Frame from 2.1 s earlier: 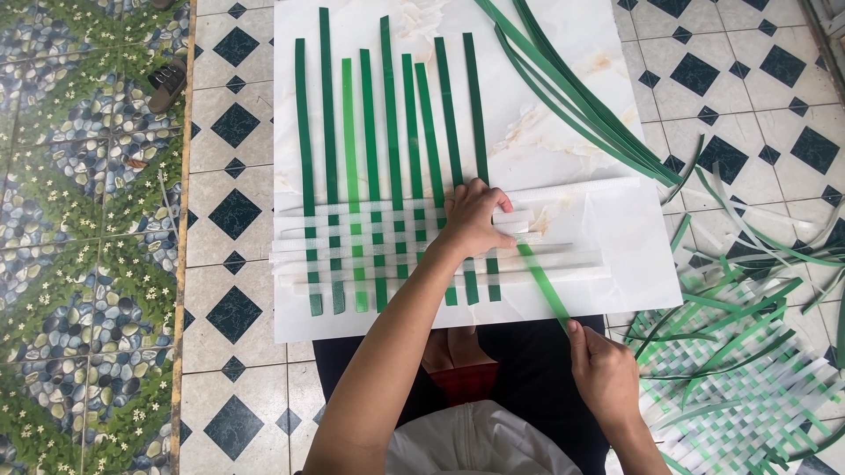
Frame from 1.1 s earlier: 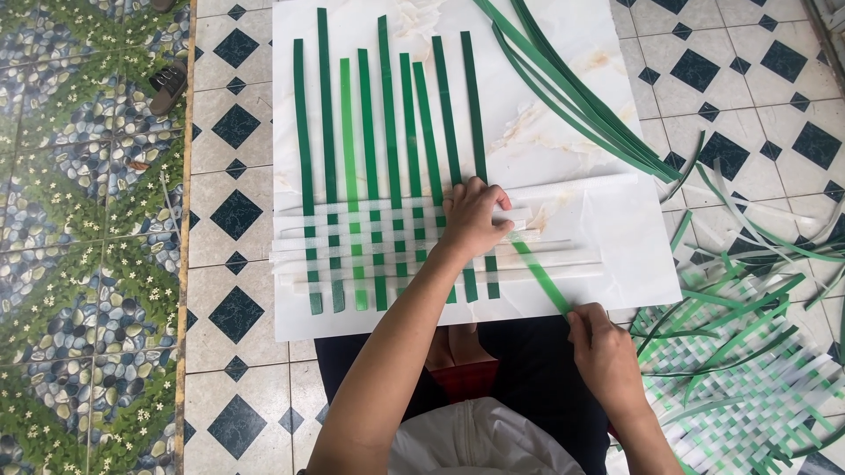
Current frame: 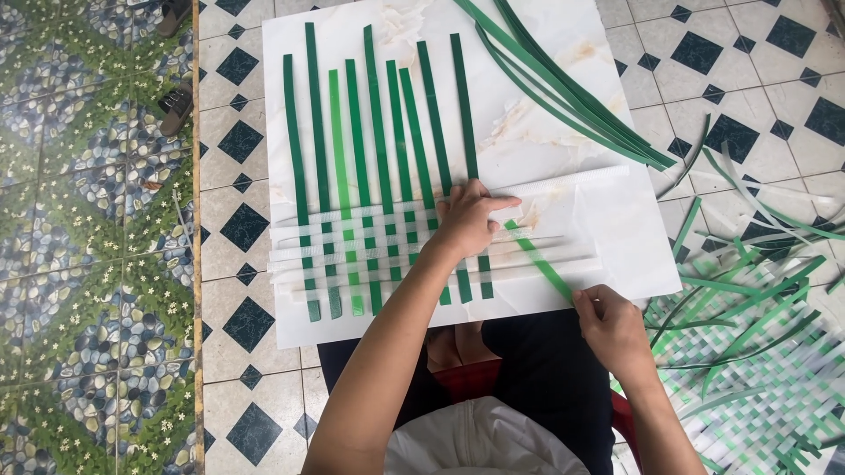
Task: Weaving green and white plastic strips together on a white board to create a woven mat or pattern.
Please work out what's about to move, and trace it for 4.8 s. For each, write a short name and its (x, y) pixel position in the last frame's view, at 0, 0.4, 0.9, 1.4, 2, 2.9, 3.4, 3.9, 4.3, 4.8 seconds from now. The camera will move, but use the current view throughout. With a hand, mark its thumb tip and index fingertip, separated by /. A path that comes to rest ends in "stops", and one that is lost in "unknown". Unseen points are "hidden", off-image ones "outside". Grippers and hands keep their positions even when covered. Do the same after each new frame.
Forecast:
long light green plastic strip: (552, 277) (550, 274) (543, 266) (535, 260) (529, 252) (528, 247) (526, 245) (521, 246) (535, 260) (524, 246)
long white plastic strip: (449, 201) (449, 201) (449, 201) (449, 201) (449, 198) (465, 196) (463, 195) (458, 194) (449, 195) (449, 195)
left hand: (496, 225)/(515, 206) (494, 227)/(518, 207) (493, 229)/(516, 207) (493, 229)/(507, 194) (491, 211)/(490, 204) (477, 196)/(500, 189) (488, 208)/(498, 191) (490, 205)/(497, 192) (493, 217)/(501, 196) (517, 238)/(504, 195)
right hand: (583, 292)/(575, 307) (579, 294)/(572, 309) (565, 290)/(565, 300) (554, 275)/(557, 287) (555, 273)/(556, 284) (552, 278)/(564, 289) (554, 270)/(554, 285) (530, 277)/(531, 266) (554, 333)/(561, 284) (542, 301)/(539, 266)

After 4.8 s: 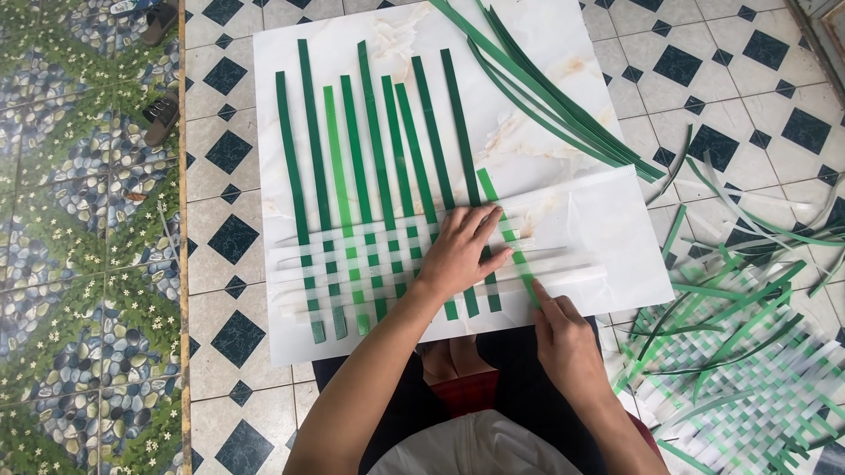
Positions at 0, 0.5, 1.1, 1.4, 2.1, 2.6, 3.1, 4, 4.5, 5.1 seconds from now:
long light green plastic strip: (520, 261) (525, 277) (512, 259) (515, 260) (509, 239) (493, 198) (477, 180) (466, 157) stops
right hand: (539, 316)/(535, 281) (555, 358)/(559, 320) (527, 346)/(535, 301) (558, 383)/(557, 346) (550, 384)/(549, 345) (532, 323)/(525, 288) (510, 304)/(508, 273) (512, 302)/(511, 280) (516, 313)/(519, 286) (508, 305)/(521, 284)

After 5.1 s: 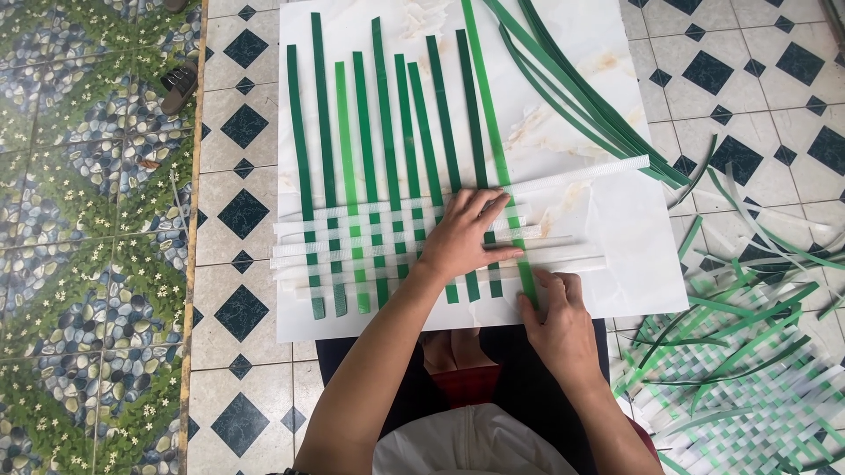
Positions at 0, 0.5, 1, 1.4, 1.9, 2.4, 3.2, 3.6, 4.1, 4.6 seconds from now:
left hand: (522, 256)/(508, 198) (523, 257)/(509, 198) (525, 257)/(513, 199) (517, 239)/(510, 192) (517, 235)/(507, 194) (483, 213)/(492, 193) (461, 281)/(443, 182) (475, 276)/(454, 192) (455, 287)/(453, 183) (461, 285)/(453, 183)
right hand: (523, 298)/(538, 278) (524, 296)/(527, 278) (521, 284)/(527, 194) (514, 292)/(506, 173) (505, 286)/(501, 168) (506, 296)/(500, 176) (504, 295)/(494, 180) (504, 297)/(492, 183) stops

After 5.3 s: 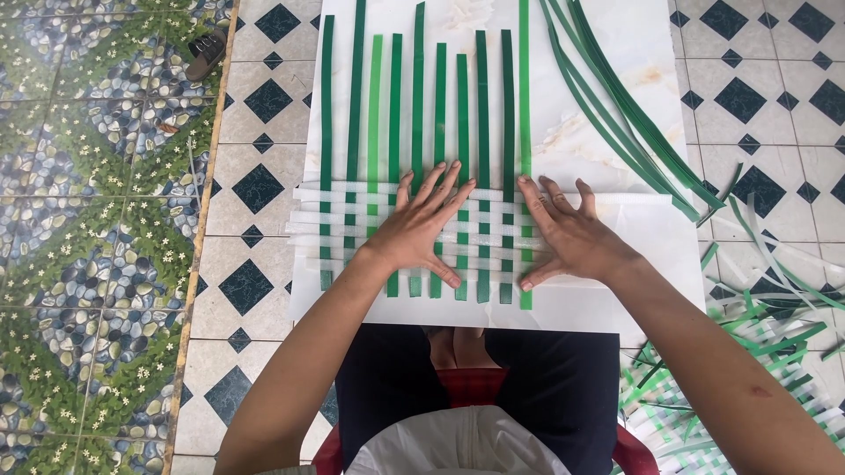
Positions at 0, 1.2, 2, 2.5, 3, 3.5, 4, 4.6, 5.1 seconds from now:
left hand: (465, 295)/(473, 178) (485, 285)/(481, 182) (482, 289)/(481, 186) (487, 288)/(480, 184) (489, 254)/(466, 168) (445, 221)/(443, 186) (475, 297)/(466, 212) (479, 292)/(467, 213) (478, 288)/(468, 214)
right hand: (519, 298)/(521, 178) (525, 296)/(526, 177) (525, 298)/(524, 177) (525, 299)/(522, 177) (530, 293)/(532, 174) (527, 290)/(535, 174) (527, 301)/(542, 189) (521, 312)/(527, 203) (521, 312)/(527, 203)

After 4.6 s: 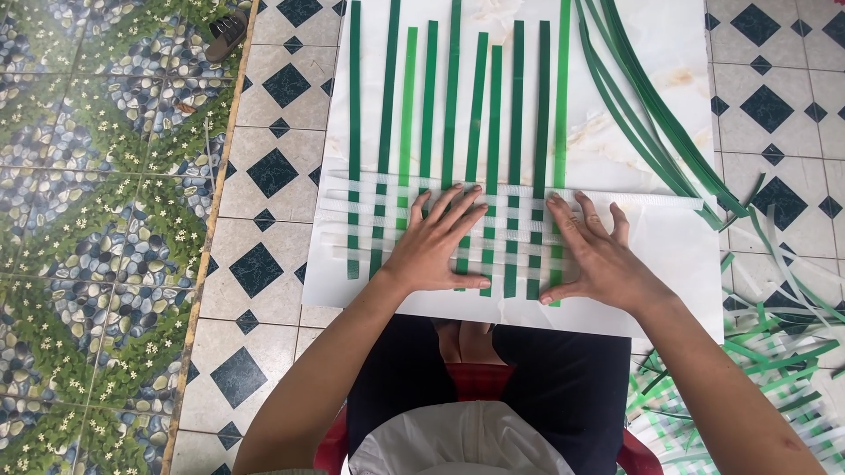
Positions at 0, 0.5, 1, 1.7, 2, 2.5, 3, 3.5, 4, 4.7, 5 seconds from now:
left hand: (494, 287)/(486, 208) (494, 283)/(487, 209) (494, 284)/(486, 207) (491, 261)/(486, 193) (362, 209)/(360, 172) (343, 211)/(343, 179) (359, 261)/(354, 153) (348, 281)/(367, 168) stops
right hand: (535, 310)/(548, 201) (535, 310)/(548, 200) (535, 311)/(547, 200) (538, 303)/(555, 199) (563, 290)/(590, 213) (480, 251)/(495, 213) (454, 250)/(486, 189) stops

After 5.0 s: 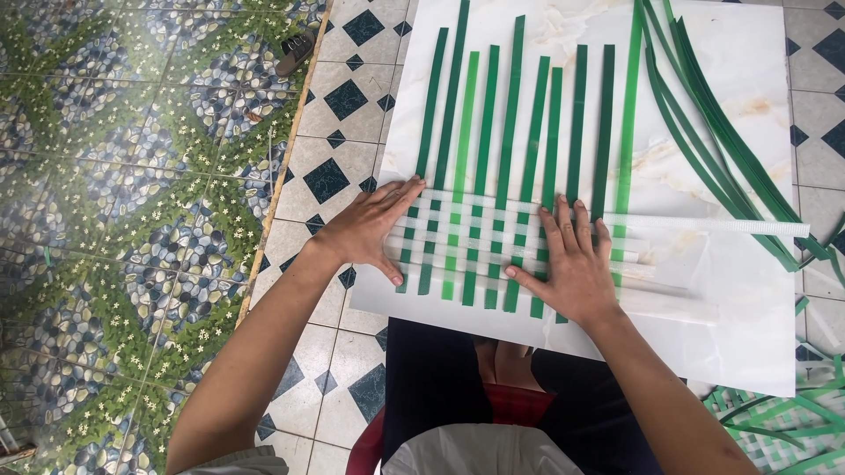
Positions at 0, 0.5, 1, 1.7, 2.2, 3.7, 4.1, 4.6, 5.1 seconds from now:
left hand: (402, 293)/(423, 180) (409, 292)/(422, 180) (432, 239)/(421, 201) (491, 282)/(474, 238) stops
right hand: (505, 271)/(543, 211) (502, 272)/(541, 213) (638, 208)/(672, 173) (654, 209)/(656, 191) (607, 266)/(642, 216) (592, 310)/(612, 234) (597, 328)/(607, 233) (597, 328)/(605, 234) (637, 249)/(657, 192)

